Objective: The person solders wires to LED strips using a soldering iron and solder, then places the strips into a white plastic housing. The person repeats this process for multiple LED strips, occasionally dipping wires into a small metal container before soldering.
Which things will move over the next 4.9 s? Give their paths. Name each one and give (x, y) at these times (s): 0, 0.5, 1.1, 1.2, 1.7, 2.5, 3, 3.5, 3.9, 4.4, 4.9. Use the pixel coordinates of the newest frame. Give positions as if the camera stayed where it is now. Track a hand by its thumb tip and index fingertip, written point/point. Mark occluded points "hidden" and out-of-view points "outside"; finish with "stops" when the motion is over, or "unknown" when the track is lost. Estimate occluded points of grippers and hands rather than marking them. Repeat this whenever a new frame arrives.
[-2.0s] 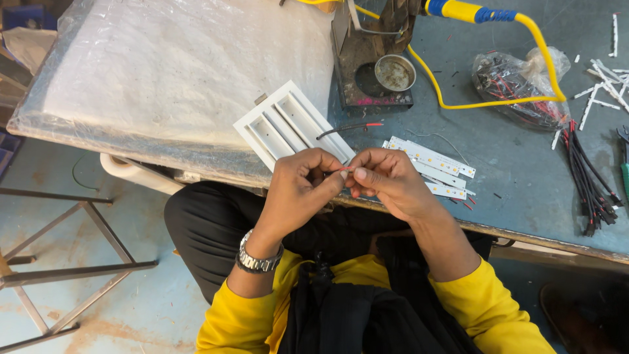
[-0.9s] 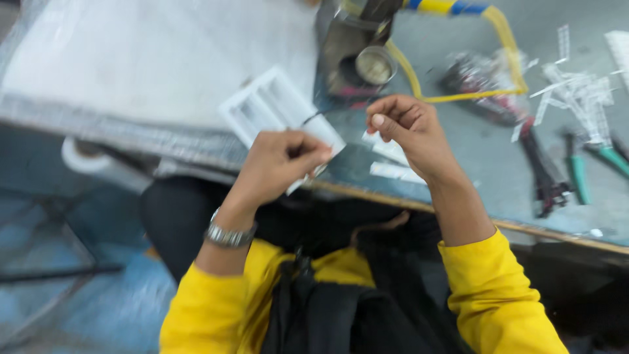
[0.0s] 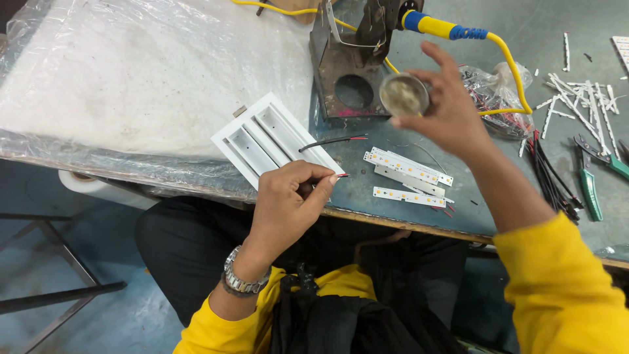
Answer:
small round metal flux tin: (404, 96) (379, 173) (376, 179) (375, 179) (373, 184) (375, 184) (378, 179) (378, 182) (378, 182) (376, 179) (375, 178)
black cable with red wire tip: (322, 179) (320, 178) (317, 186) (317, 186) (322, 186) (323, 188) (323, 189) (321, 193) stops
left hand: (333, 179)/(333, 174) (335, 181)/(332, 178) (332, 188)/(328, 186) (332, 188)/(328, 187) (335, 186)/(327, 186) (334, 189)/(328, 187) stops
right hand: (393, 127)/(422, 48) (366, 204)/(404, 139) (357, 210)/(404, 152) (357, 209)/(404, 153) (355, 211)/(401, 163) (354, 207)/(408, 169) (356, 201)/(414, 160) (356, 203)/(419, 169) (356, 204)/(418, 172) (354, 199)/(416, 170) (354, 196)/(413, 166)

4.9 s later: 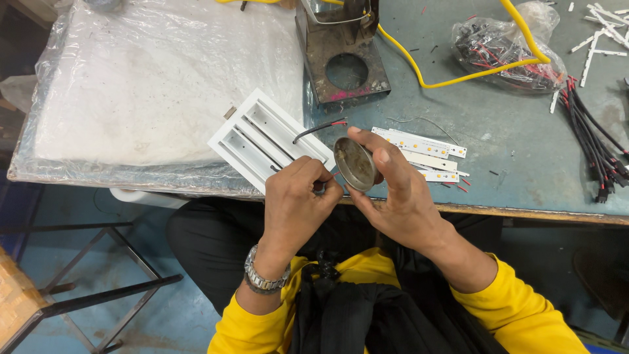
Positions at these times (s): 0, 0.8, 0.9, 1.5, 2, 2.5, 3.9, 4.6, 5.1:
small round metal flux tin: (356, 164) (351, 165) (351, 165) (351, 164) (351, 161) (358, 160) (351, 164) (407, 125) (372, 72)
black cable with red wire tip: (319, 184) (320, 185) (320, 185) (319, 186) (317, 186) (316, 184) (319, 187) (315, 185) (304, 187)
right hand: (348, 183)/(382, 150) (346, 184)/(371, 158) (346, 183)/(371, 156) (345, 180)/(371, 153) (346, 178)/(373, 149) (353, 184)/(372, 131) (345, 181)/(373, 147) (391, 157)/(450, 74) (362, 99)/(390, 11)

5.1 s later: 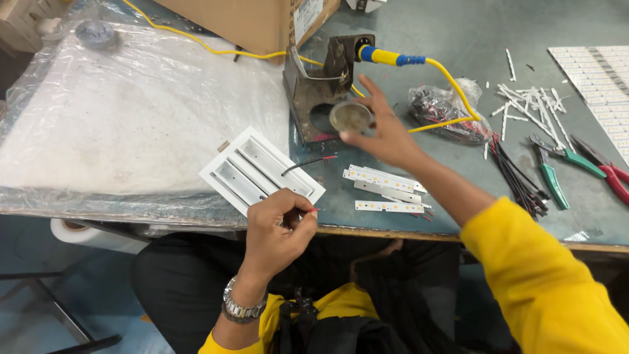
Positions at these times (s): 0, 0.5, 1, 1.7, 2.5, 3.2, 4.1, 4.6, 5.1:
small round metal flux tin: (351, 119) (340, 113) stops
black cable with red wire tip: (296, 213) (287, 220) (288, 215) (262, 208) (265, 199) (272, 192) stops
white LED strip: (379, 180) (379, 180) (379, 180) (311, 205) (302, 197) (304, 198) (307, 193) stops
left hand: (311, 211)/(308, 210) (302, 218)/(297, 220) (299, 217)/(296, 216) (270, 233)/(269, 229) (287, 219)/(285, 215) (291, 214)/(288, 209) (290, 219)/(283, 215) stops
right hand: (342, 140)/(365, 75) (382, 158)/(381, 139) (402, 190)/(395, 172) (337, 184)/(324, 163) (313, 187)/(302, 137) (314, 187)/(301, 135) (315, 188)/(300, 139) (369, 194)/(367, 140) (370, 194)/(372, 140)

